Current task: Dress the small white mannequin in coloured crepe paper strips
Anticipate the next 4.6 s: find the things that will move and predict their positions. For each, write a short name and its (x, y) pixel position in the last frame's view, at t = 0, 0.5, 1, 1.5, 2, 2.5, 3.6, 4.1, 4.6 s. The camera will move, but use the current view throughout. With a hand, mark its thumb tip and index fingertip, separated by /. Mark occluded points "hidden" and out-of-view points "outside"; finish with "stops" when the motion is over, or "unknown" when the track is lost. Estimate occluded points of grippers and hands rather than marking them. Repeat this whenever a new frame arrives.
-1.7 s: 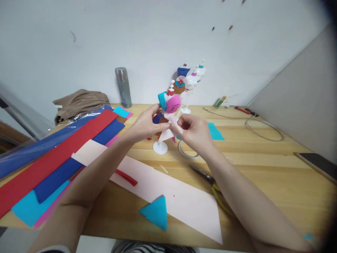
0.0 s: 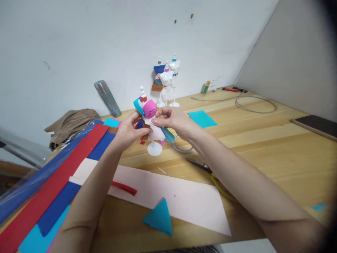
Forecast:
small white mannequin in a teal, magenta and pale pink crepe dress: (149, 122) (148, 123) (147, 124) (149, 123) (149, 124) (148, 124) (152, 122) (145, 124) (141, 128)
left hand: (151, 131)/(150, 117) (155, 134)/(151, 117) (154, 129)/(150, 120) (157, 136)/(149, 117) (153, 143)/(153, 116) (155, 133)/(153, 119) (159, 125)/(154, 124) (153, 130)/(148, 125) (147, 133)/(144, 127)
right hand: (149, 121)/(157, 120) (149, 121)/(157, 122) (146, 124)/(155, 122) (147, 123)/(155, 124) (146, 124)/(155, 126) (145, 123)/(154, 125) (149, 123)/(157, 124) (151, 121)/(156, 122) (160, 138)/(151, 137)

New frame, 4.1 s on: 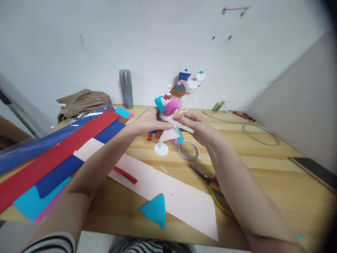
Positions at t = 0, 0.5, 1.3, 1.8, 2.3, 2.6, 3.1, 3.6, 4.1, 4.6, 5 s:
left hand: (172, 127)/(167, 121) (165, 129)/(162, 122) (166, 131)/(165, 123) (165, 132)/(164, 123) (162, 132)/(164, 122) (161, 131)/(163, 122) (160, 132)/(162, 124) (166, 131)/(163, 125) (168, 132)/(164, 124) (173, 133)/(165, 126) (169, 134)/(161, 128)
right hand: (175, 119)/(176, 121) (175, 136)/(168, 133) (175, 132)/(178, 136) unknown

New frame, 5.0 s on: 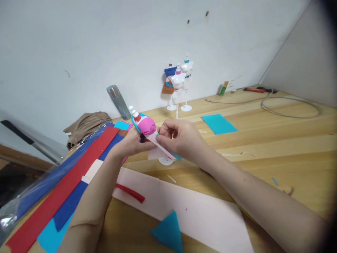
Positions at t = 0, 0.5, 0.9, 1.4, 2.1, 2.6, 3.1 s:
small white mannequin in a teal, magenta and pale pink crepe dress: (151, 136) (153, 132) (158, 130) (159, 128) stops
left hand: (161, 144)/(153, 138) (158, 142)/(158, 128) (158, 142)/(161, 120) (154, 141)/(159, 123) (144, 133)/(147, 118) (62, 96)/(84, 127) (136, 156)/(132, 163)
right hand: (158, 138)/(163, 140) (164, 127)/(174, 132) (163, 129)/(173, 133) (168, 142)/(178, 145) (168, 144)/(183, 145) (197, 158)/(206, 166) (213, 164)/(221, 172)

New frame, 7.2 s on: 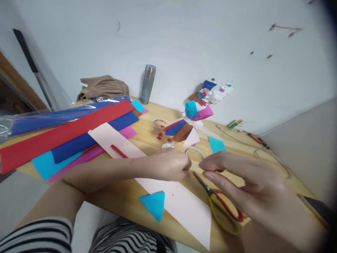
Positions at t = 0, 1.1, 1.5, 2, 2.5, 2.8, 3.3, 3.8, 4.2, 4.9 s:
small piece of double-sided tape: (195, 167) (209, 157) (210, 165) (211, 171) (182, 170) (180, 171) (200, 152) (223, 137) (235, 127) hidden
left hand: (188, 174)/(181, 180) (197, 163)/(196, 169) (203, 166)/(201, 173) (196, 170)/(201, 169) (181, 178)/(178, 183) (176, 184)/(172, 182) (161, 134)/(152, 133) (175, 120)/(168, 121) (179, 120)/(173, 119) (187, 128)/(192, 119)
right hand: (207, 167)/(206, 174) (213, 157)/(212, 156) (214, 157)/(220, 171) (214, 161)/(218, 175) (185, 167)/(189, 174) (186, 168)/(187, 176) (202, 152)/(207, 160) (226, 136)/(229, 142) (235, 135)/(231, 134) (205, 167)/(196, 167)

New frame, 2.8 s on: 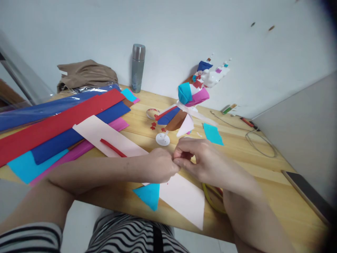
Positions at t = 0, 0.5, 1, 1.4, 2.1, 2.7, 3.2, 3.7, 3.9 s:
small white mannequin in a teal, magenta and pale pink crepe dress: (185, 109) (185, 109) (185, 109) (185, 109) (183, 108) (169, 87) (171, 91) (174, 92) (174, 92)
small piece of double-sided tape: (174, 161) (193, 140) (219, 122) (231, 110) hidden hidden hidden hidden hidden
left hand: (170, 174)/(166, 173) (153, 124)/(142, 124) (166, 106)/(159, 109) (171, 107)/(164, 107) (180, 115)/(185, 105) (174, 94)/(159, 96) (179, 96)/(164, 99) (181, 98)/(166, 99) (181, 100)/(166, 99)
right hand: (180, 158)/(180, 166) (195, 140)/(201, 148) (222, 120)/(225, 127) (231, 119)/(226, 119) (199, 155)/(189, 155) (178, 141)/(166, 123) (179, 134)/(176, 106) stops

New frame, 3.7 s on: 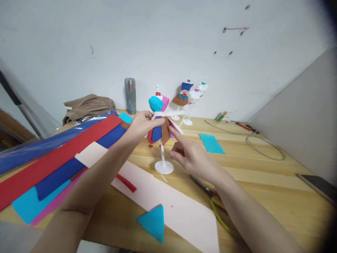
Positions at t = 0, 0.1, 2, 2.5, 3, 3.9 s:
small white mannequin in a teal, magenta and pale pink crepe dress: (160, 116) (161, 116) (154, 121) (150, 119) (159, 122) (166, 129)
left hand: (167, 121)/(155, 123) (167, 122)/(155, 122) (167, 124)/(162, 122) (164, 120)/(160, 116) (175, 127)/(169, 121) (182, 140)/(176, 132)
right hand: (170, 151)/(166, 128) (171, 151)/(166, 127) (169, 150)/(164, 139) (171, 145)/(166, 136) (177, 137)/(175, 127) (175, 135)/(176, 129)

